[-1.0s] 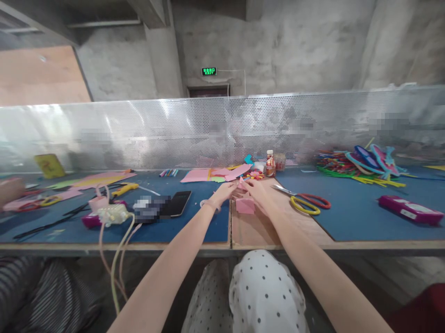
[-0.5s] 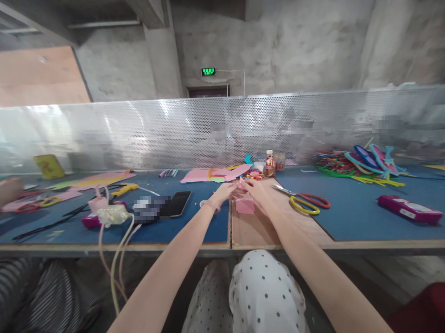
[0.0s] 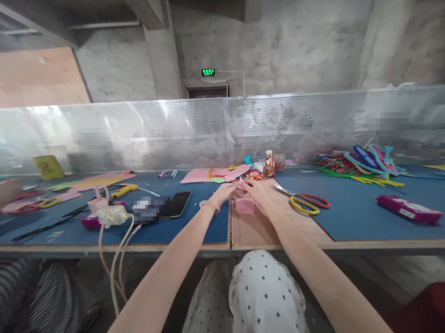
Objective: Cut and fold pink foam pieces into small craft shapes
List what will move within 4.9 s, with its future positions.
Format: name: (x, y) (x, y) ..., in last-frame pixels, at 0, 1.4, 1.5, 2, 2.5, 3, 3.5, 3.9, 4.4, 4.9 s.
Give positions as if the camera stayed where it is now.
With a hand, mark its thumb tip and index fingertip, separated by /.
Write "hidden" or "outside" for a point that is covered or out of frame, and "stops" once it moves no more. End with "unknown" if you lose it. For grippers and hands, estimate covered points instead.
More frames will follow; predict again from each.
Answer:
right hand: (242, 181)/(243, 189) (241, 185)/(243, 191) (240, 185)/(243, 192) (239, 191)/(239, 193) (239, 191)/(241, 192) (240, 189)/(242, 193) (241, 188)/(243, 193) (241, 188)/(242, 191) (242, 184)/(243, 188) (243, 183)/(243, 188)

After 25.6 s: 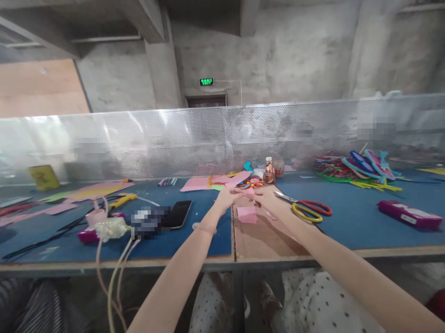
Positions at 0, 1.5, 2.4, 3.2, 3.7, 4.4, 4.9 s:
left hand: (245, 195)/(245, 193) (234, 190)/(234, 185) (241, 195)/(237, 191) (237, 192)/(236, 195) stops

